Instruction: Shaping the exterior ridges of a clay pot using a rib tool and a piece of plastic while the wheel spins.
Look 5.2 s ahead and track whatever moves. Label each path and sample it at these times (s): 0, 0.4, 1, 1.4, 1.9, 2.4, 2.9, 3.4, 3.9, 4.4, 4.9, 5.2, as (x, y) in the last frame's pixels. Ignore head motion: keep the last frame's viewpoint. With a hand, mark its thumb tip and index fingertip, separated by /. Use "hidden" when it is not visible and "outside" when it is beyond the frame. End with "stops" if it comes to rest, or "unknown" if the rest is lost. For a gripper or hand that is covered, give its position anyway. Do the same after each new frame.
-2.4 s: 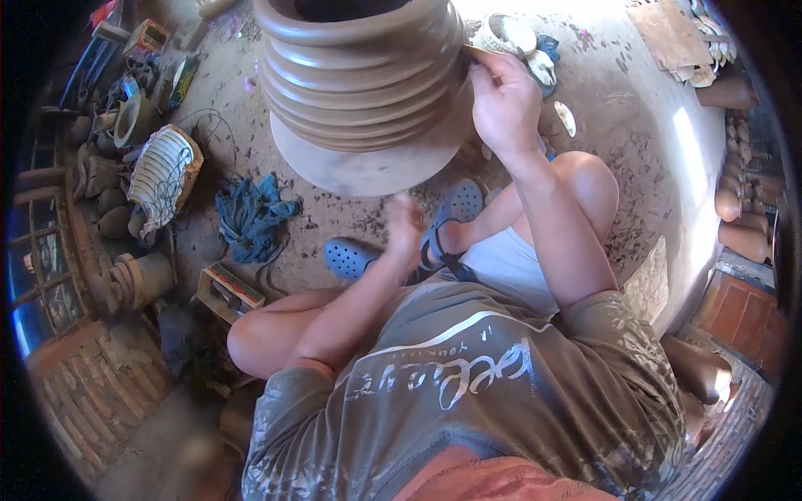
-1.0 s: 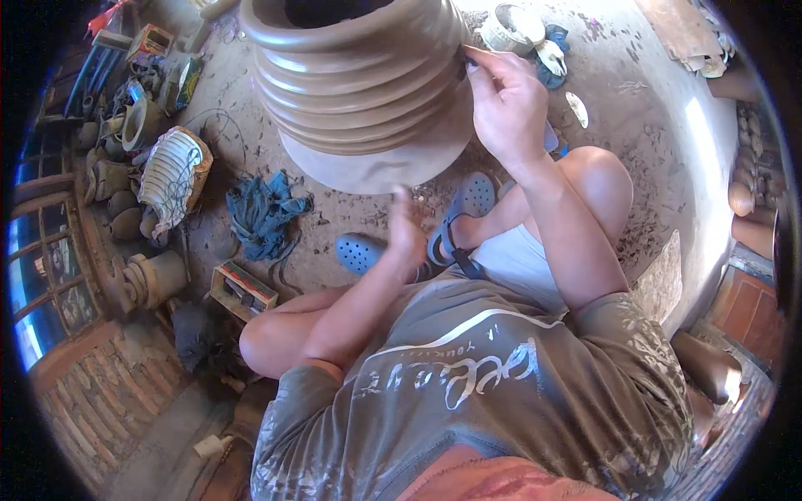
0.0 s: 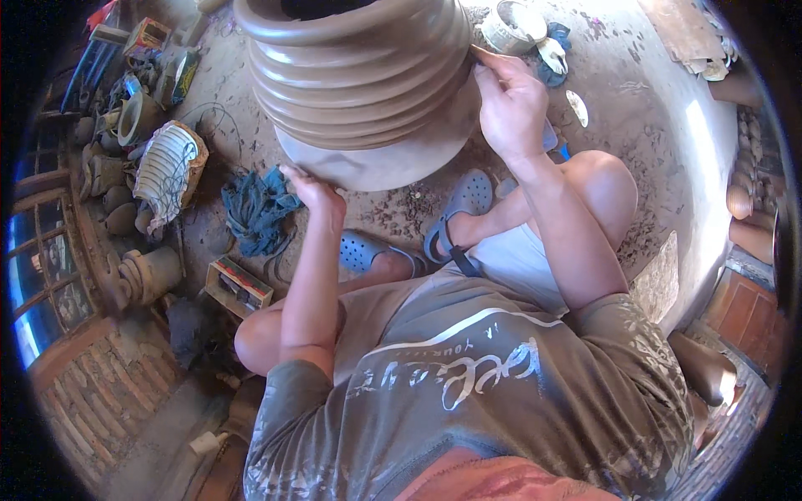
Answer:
ridged clay pot: (356, 70) (358, 70) (354, 67) (348, 70) (350, 66) (347, 66) (348, 66) (343, 64) (339, 63) (338, 62) stops
small dark plastic piece: (474, 55) (477, 55) (469, 61) (463, 65) (471, 61) (473, 70) (472, 68) (466, 72) (466, 75) (467, 70) (450, 96) (481, 89)
left hand: (282, 166)/(302, 152) (315, 169)/(335, 159) (326, 169)/(330, 164) (309, 174)/(325, 160) (347, 171)/(358, 167) (340, 178)/(352, 170) (378, 184)/(392, 178) (383, 183)/(393, 178) (400, 185)/(408, 184) (383, 183)/(397, 184) (388, 183)/(403, 186) (312, 173)/(325, 164)
right hand: (481, 69)/(476, 52) (487, 68)/(480, 53) (476, 71)/(472, 56) (473, 76)/(468, 61) (477, 72)/(474, 59) (483, 80)/(477, 64) (481, 79)/(475, 62) (473, 83)/(468, 68) (473, 88)/(469, 74) (471, 82)/(469, 69) (453, 112)/(451, 98) (482, 96)/(478, 83)

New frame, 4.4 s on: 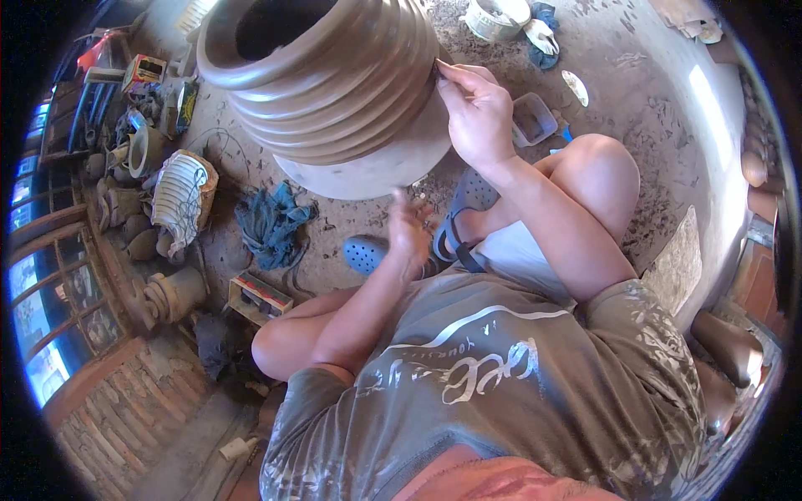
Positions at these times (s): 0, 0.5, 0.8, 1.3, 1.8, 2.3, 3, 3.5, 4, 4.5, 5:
ridged clay pot: (323, 78) (320, 77) (318, 77) (318, 81) (326, 82) (353, 68) (360, 27) (351, 33) (359, 28) stops
round pottery wheel: (366, 174) (367, 174) (379, 171) (378, 174) (375, 173) (379, 158) (384, 137) (375, 143) stops
small dark plastic piece: (437, 69) (422, 99) (456, 86) (442, 60) (439, 73) (446, 92) (455, 82) (453, 80) (453, 96) (516, 49) (478, 40)
left hand: (382, 189)/(398, 187) (387, 188)/(405, 189) (314, 187)/(327, 176) (290, 181)/(307, 167) (299, 182)/(311, 177) (300, 177)/(315, 170) (321, 158)/(328, 160) (360, 166)/(360, 171) (364, 164)/(361, 165) (339, 160)/(338, 167) (321, 162)/(330, 172)
right hand: (442, 81)/(439, 68) (428, 114)/(423, 100) (458, 92)/(453, 79) (445, 68)/(439, 52) (445, 86)/(438, 68) (450, 99)/(446, 84) (455, 83)/(458, 64) (448, 84)/(456, 64) (454, 95)/(455, 78) (511, 38)/(509, 23) (483, 41)/(478, 25)

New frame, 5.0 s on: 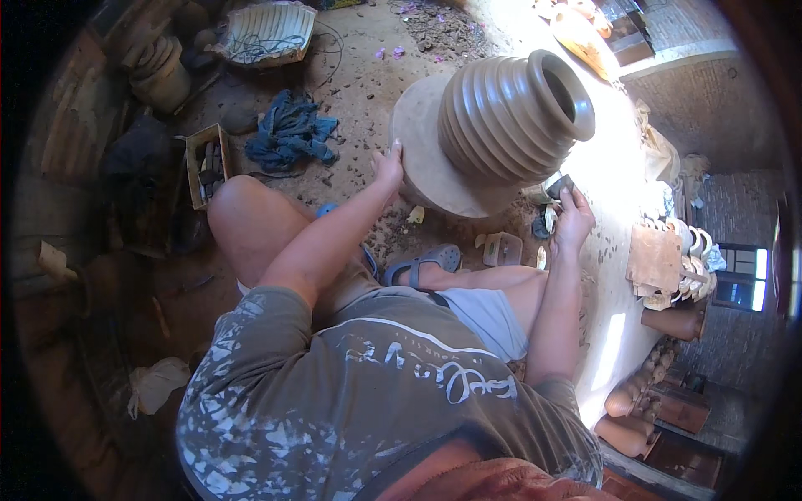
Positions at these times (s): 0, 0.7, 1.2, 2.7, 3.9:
small dark plastic piece: (560, 187) (561, 164) (553, 167) (564, 160) (569, 156)
left hand: (398, 141)/(379, 153) (392, 135)/(383, 146) (399, 150)/(395, 164) (390, 141)/(387, 150) (431, 213)/(423, 225)
right hand: (564, 189)/(566, 182) (563, 162)/(563, 158) (553, 172)/(556, 165) (565, 164)/(566, 155) (571, 162)/(572, 153)

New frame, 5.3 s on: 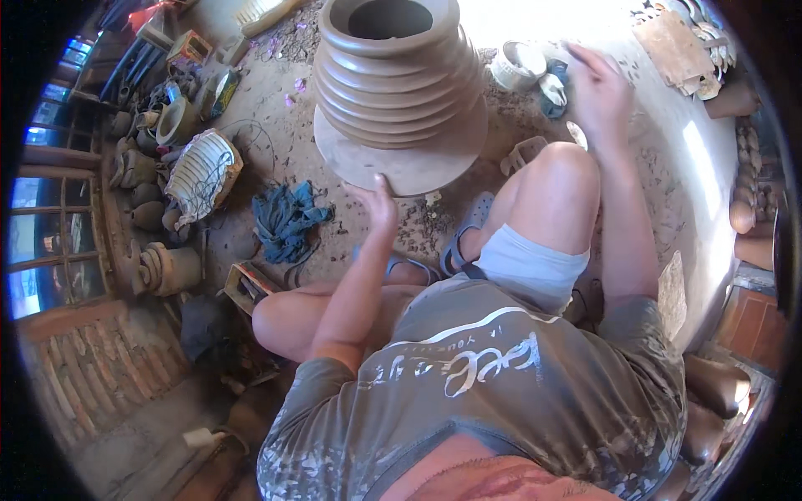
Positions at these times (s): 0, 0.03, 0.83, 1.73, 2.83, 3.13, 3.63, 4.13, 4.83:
ridged clay pot: (395, 73) (397, 74) (366, 75) (366, 75) (397, 68) (415, 66) (428, 63) (430, 64) (441, 58)
round pottery wheel: (401, 164) (402, 165) (356, 169) (405, 155) (401, 175) (406, 161) (405, 151) stops
small dark plastic piece: (568, 46) (583, 55) (572, 246) hidden hidden hidden hidden hidden hidden
light blue rib tool: hidden hidden (541, 284) (556, 184) (567, 17) outside hidden hidden hidden
left hand: (376, 173)/(340, 183) (385, 175)/(345, 185) (337, 184)/(313, 178) (335, 182)/(325, 193) (367, 175)/(344, 189) (324, 154)/(320, 169) (334, 139)/(337, 149) (321, 130)/(337, 142) (341, 124)/(349, 131)
right hand: (571, 64)/(565, 53) (593, 73)/(587, 61) (573, 263)/(572, 263) (557, 193)/(554, 189) (572, 16)/(559, 9) outside (401, 48)/(395, 47) (381, 111)/(380, 109) (387, 113)/(388, 111)

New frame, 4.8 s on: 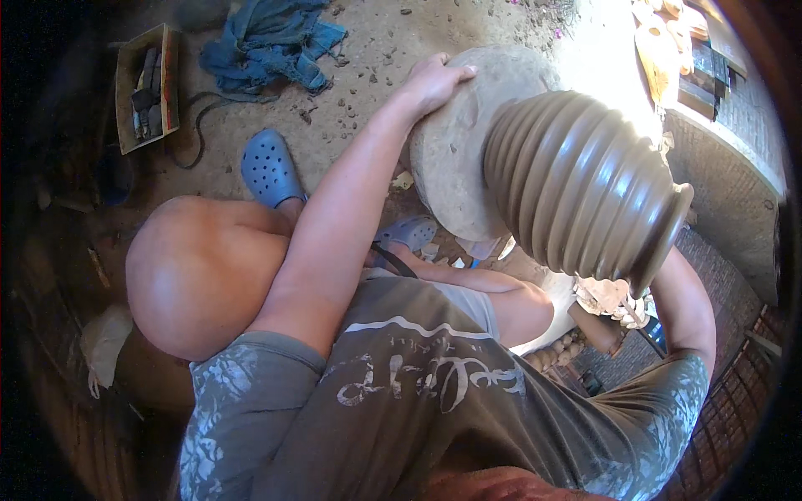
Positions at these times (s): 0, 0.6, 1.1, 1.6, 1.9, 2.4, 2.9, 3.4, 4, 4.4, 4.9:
round pottery wheel: (456, 153) (454, 151) (455, 150) (456, 148) (455, 145) (453, 144) (449, 139) (451, 138) (448, 142) (446, 147) (440, 147)
left hand: (471, 70)/(449, 67) (467, 66)/(445, 62) (457, 63)/(435, 60) (456, 86)/(435, 77) (474, 73)/(440, 51) (465, 89)/(447, 58) (461, 90)/(437, 50) (461, 81)/(435, 46) (453, 101)/(432, 56) (457, 97)/(434, 47) (441, 104)/(434, 52)
right hand: (546, 189)/(537, 172) (549, 191)/(540, 176) (557, 192)/(548, 175) (542, 189)/(534, 174) (546, 195)/(537, 179) (546, 195)/(539, 180) (555, 201)/(546, 185) (552, 196)/(546, 180) (604, 199)/(598, 181) (598, 210)/(593, 194) (589, 204)/(584, 190)

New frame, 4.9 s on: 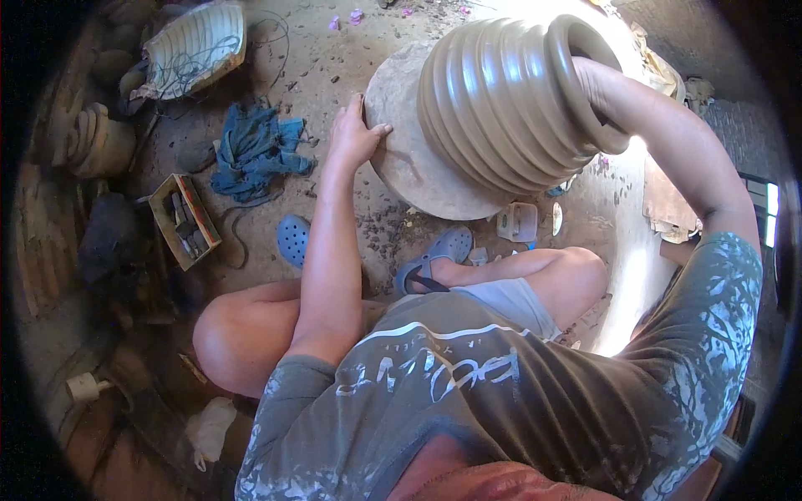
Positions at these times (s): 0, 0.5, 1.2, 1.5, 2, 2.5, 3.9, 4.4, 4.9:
ridged clay pot: (519, 105) (522, 102) (522, 102) (523, 101) (528, 102) (528, 102) (499, 99) (492, 104) (497, 110)
round pottery wheel: (411, 160) (410, 154) (405, 153) (410, 158) (427, 178) (438, 184) (422, 173) (414, 174) (417, 181)
small dark plastic piece: hidden hidden hidden hidden hidden hidden (549, 24) (550, 57) (552, 70)
light blue rib tool: hidden hidden hidden (594, 93) (571, 257) hidden hidden hidden hidden
left hand: (387, 128)/(359, 96) (391, 141)/(366, 112) (391, 145)/(362, 114) (401, 161)/(361, 134) (390, 168)/(362, 132) (401, 215)/(384, 156) (381, 163)/(370, 159) (381, 173)/(384, 176) (393, 179)/(395, 179)
right hand: (528, 116)/(523, 109) (548, 118)/(543, 111) (556, 109)/(550, 101) (610, 99)/(620, 103) (576, 261)/(576, 263) (488, 302)/(488, 298) (566, 45)/(554, 39) (565, 70)/(553, 60) (566, 85)/(558, 70)

